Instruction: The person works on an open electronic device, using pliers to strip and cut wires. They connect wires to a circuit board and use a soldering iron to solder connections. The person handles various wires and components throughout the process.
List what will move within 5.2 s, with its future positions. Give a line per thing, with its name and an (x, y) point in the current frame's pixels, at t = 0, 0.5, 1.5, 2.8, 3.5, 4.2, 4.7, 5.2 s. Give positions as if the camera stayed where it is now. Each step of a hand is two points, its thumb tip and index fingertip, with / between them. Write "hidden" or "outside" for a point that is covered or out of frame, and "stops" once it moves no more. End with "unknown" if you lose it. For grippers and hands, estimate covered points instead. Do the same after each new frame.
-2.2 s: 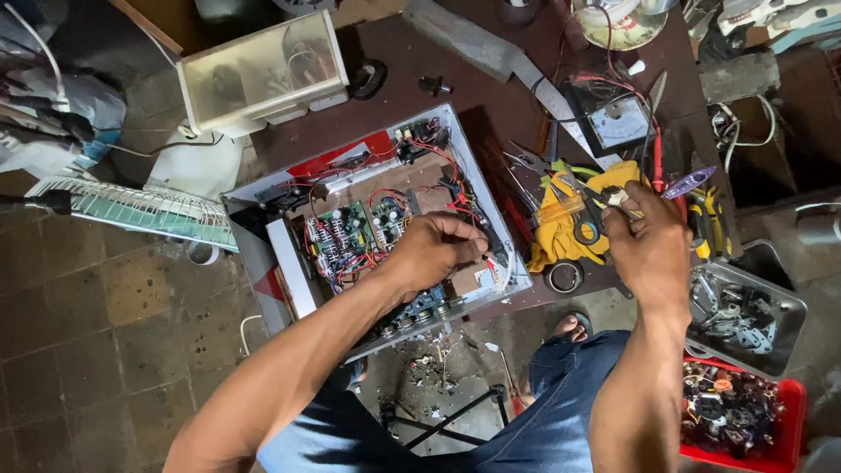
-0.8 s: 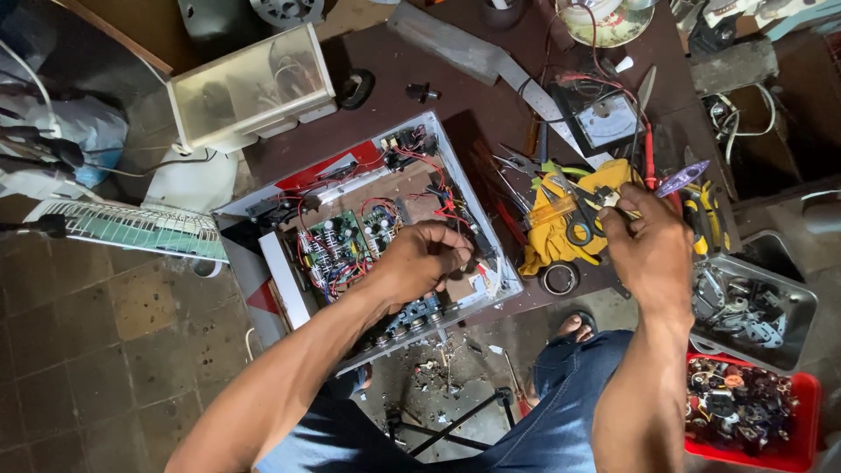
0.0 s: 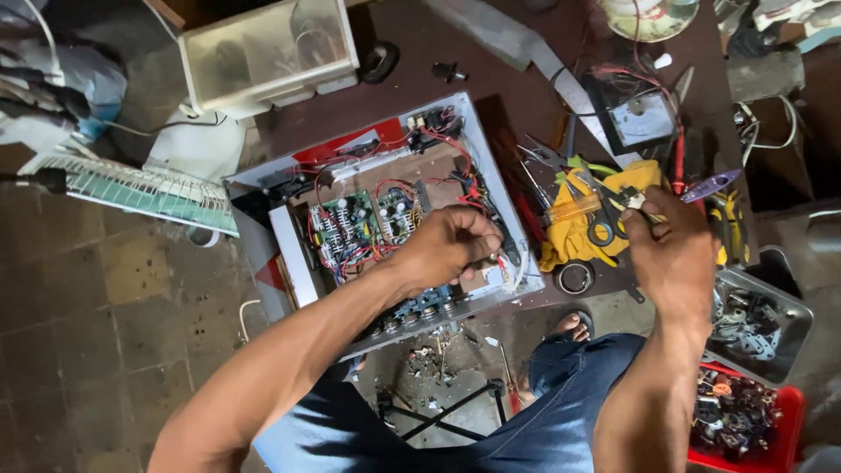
short thin wire: hidden hidden hidden (470, 195) (473, 186) (468, 185) (473, 180) (470, 164)
left hand: (498, 246)/(499, 247) (501, 258)/(503, 255) (475, 238)/(491, 244) (439, 188)/(447, 199) (451, 196)/(457, 192) (474, 189)/(477, 186) (475, 194)/(471, 195) (466, 189)/(474, 190)
right hand: (633, 212)/(643, 192) (632, 210)/(637, 191) (648, 206)/(661, 185) (489, 218)/(498, 224) (490, 197)/(495, 209) (472, 199)/(476, 184) (482, 164)/(468, 173) (472, 158)/(470, 170)

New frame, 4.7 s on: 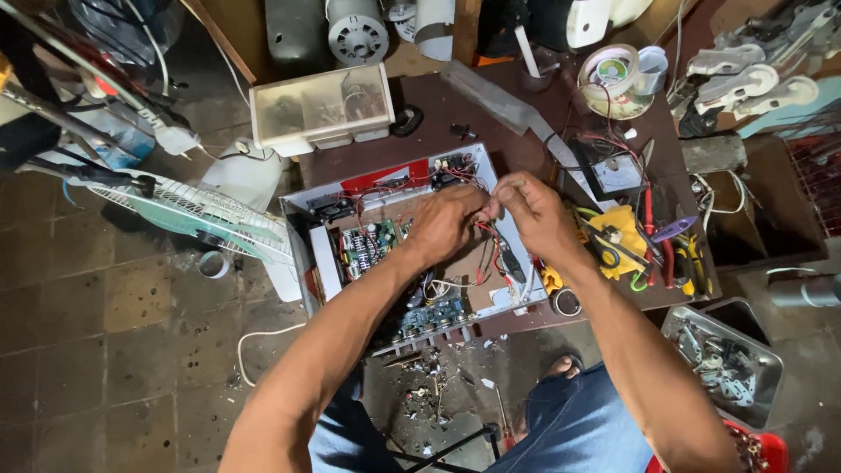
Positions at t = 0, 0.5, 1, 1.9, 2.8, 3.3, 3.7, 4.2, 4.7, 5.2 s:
yellow lighter: (577, 236) (577, 236) (577, 236) (577, 236) (563, 232) (510, 294) stops
short thin wire: (486, 204) (482, 194) (508, 196) (518, 296) (473, 245) (476, 254) (487, 273) stops
left hand: (485, 218)/(482, 220) (476, 217)/(483, 218) (483, 215)/(491, 211) (500, 278)/(498, 275) (452, 247)/(453, 235) (463, 266)/(469, 262) (476, 279)/(481, 283) (474, 283)/(475, 291) stops
right hand: (496, 188)/(485, 195) (487, 186)/(484, 196) (535, 182)/(521, 184) (534, 305)/(535, 287) (566, 259)/(554, 233) (509, 295)/(507, 254) (500, 299)/(500, 269) stops

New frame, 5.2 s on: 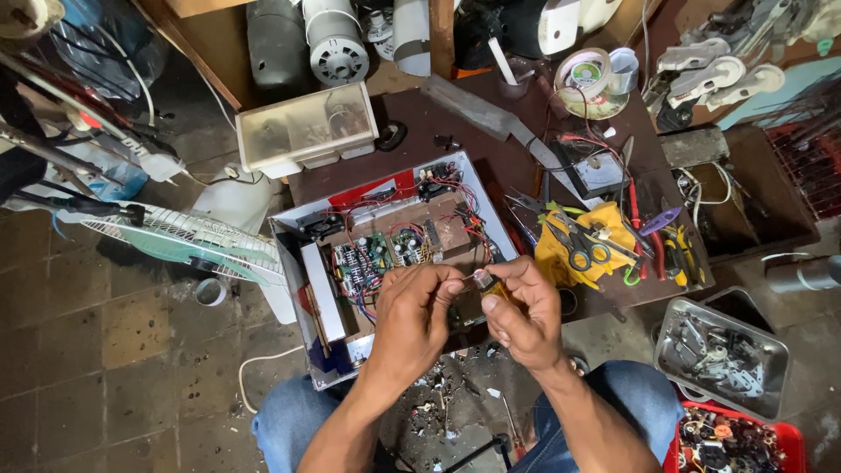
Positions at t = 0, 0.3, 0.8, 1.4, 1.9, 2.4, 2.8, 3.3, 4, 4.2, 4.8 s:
yellow lighter: (494, 290) (494, 291) (494, 291) (494, 292) (535, 386) (676, 311) (563, 377) (560, 376) (565, 296) (543, 306) (527, 308)
short thin wire: (469, 276) (469, 277) (471, 276) (468, 279) (495, 329) (471, 335) (484, 324) (510, 359) (504, 283) (498, 290) (494, 280)
left hand: (459, 285)/(458, 293) (458, 284)/(458, 292) (461, 284)/(460, 292) (457, 285)/(459, 294) (482, 335)/(487, 337) (455, 354)/(464, 366) (471, 331)/(481, 344) (507, 372)/(508, 371) (473, 259)/(475, 266) (482, 265)/(485, 273) (491, 276)/(490, 276)
right hand: (489, 298)/(488, 271) (488, 300)/(488, 272) (489, 299)/(489, 272) (489, 300)/(489, 273) (511, 328)/(506, 318) (635, 297)/(628, 301) (524, 386)/(525, 356) (517, 369)/(513, 363) (525, 293)/(527, 281) (508, 295)/(504, 285) (503, 287)/(501, 278)

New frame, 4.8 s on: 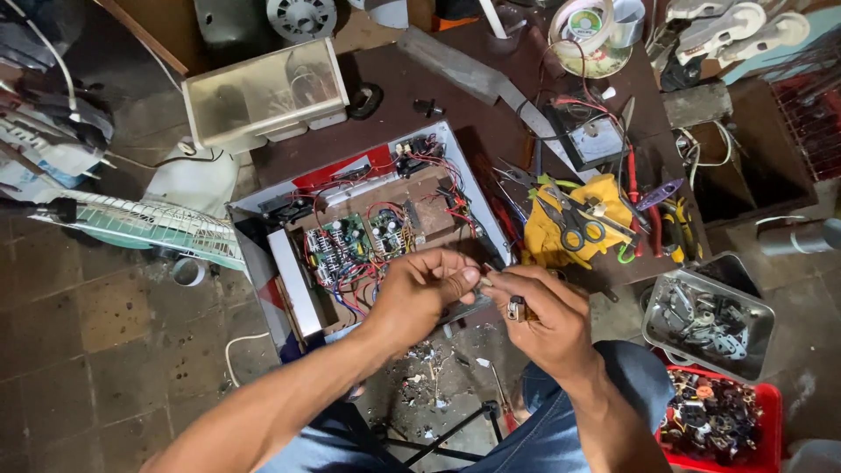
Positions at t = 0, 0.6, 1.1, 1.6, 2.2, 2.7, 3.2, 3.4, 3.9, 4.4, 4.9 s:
yellow lighter: (518, 309) (563, 276) (540, 271) (544, 272) (533, 274) (539, 273) (542, 271) (541, 271) (543, 286) (529, 302) (525, 297)
short thin wire: (481, 276) (498, 264) stops
left hand: (477, 271)/(477, 269) (472, 255)/(471, 261) (482, 261)/(480, 265) (479, 263)/(476, 270) (485, 270)/(483, 276) (480, 269)/(479, 277) (481, 261)/(481, 271) stops
right hand: (490, 285)/(489, 277) (522, 262)/(528, 251) (504, 258)/(505, 248) (506, 264)/(507, 250) (501, 259)/(499, 251) (504, 259)/(505, 248) (506, 257)/(509, 245) (506, 257)/(510, 243) (498, 300)/(518, 252) (496, 306)/(512, 255) (496, 295)/(505, 243)

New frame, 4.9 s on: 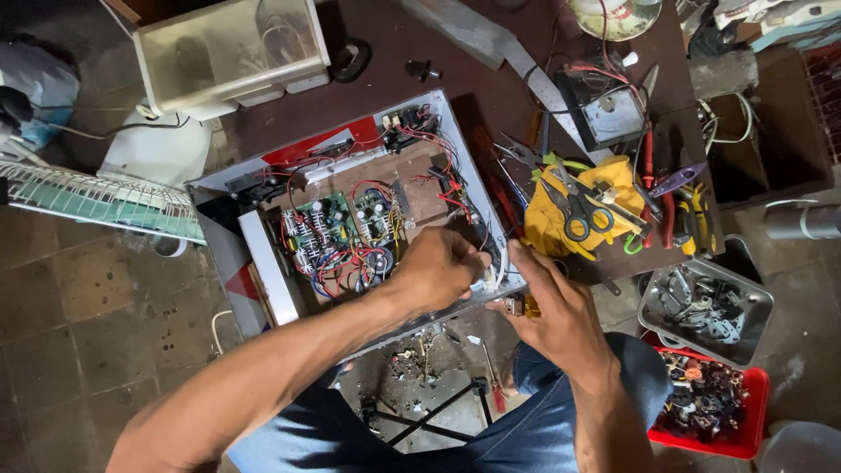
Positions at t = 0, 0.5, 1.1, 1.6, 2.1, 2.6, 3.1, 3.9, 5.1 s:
open amplifier chassis: (355, 229) (355, 229) (355, 229) (355, 229) (355, 229) (356, 252) (357, 244) (366, 238) (366, 238)
yellow lighter: (524, 305) (523, 305) (524, 300) (550, 200) (543, 184) hidden hidden (563, 208) (563, 208)
white power cord: (215, 318) (215, 318) (215, 318) (215, 318) (215, 318) (215, 318) (215, 318) (215, 318) (1, 424)
left hand: (481, 262)/(476, 272) (490, 262)/(483, 260) (479, 247)/(477, 267) (458, 249)/(455, 238) (197, 240)/(210, 217) (176, 243)/(188, 221) (67, 318)/(89, 283) (281, 348)/(275, 343) (20, 416)/(26, 396)
right hand: (491, 297)/(505, 242) (495, 296)/(505, 239) (488, 315)/(508, 245) (533, 218)/(551, 196) (532, 195)/(528, 183) (486, 235)/(498, 236) (511, 227)/(495, 217) (426, 391)/(423, 385) outside

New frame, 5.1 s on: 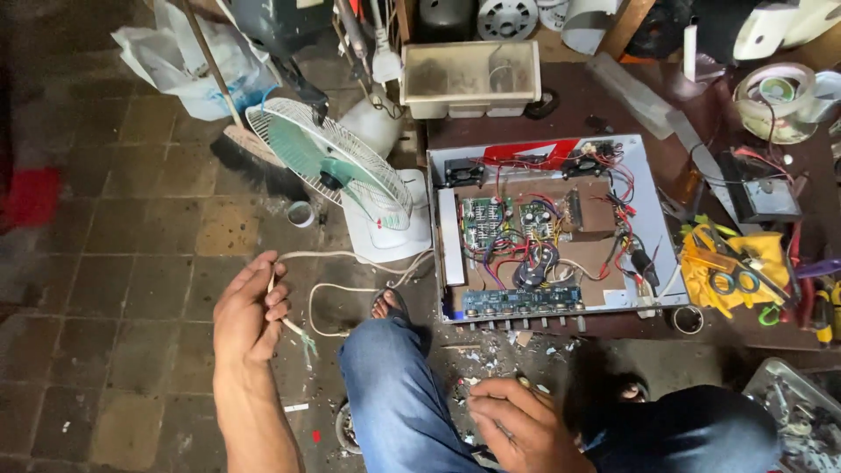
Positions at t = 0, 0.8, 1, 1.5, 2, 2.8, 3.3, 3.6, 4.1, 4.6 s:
white power cord: (279, 263) (452, 287) (469, 289) (503, 279) (538, 299) (560, 297) (555, 299) (576, 295) (609, 326) (587, 321)
left hand: (271, 269)/(274, 258) (417, 242)/(411, 221) (432, 245)/(425, 220) (481, 275)/(471, 244) (537, 295)/(545, 295) (543, 277)/(547, 276) (530, 284)/(535, 281) (540, 289)/(542, 286) (574, 313)/(570, 302) (543, 302)/(532, 277)
right hand: (474, 413)/(471, 403) (491, 359)/(504, 291) (500, 330)/(493, 303) (549, 330)/(548, 311) (605, 319)/(587, 291) (569, 318)/(562, 312) (565, 325)/(563, 312) (615, 363)/(629, 340) (666, 379)/(671, 363) (788, 315)/(788, 304)

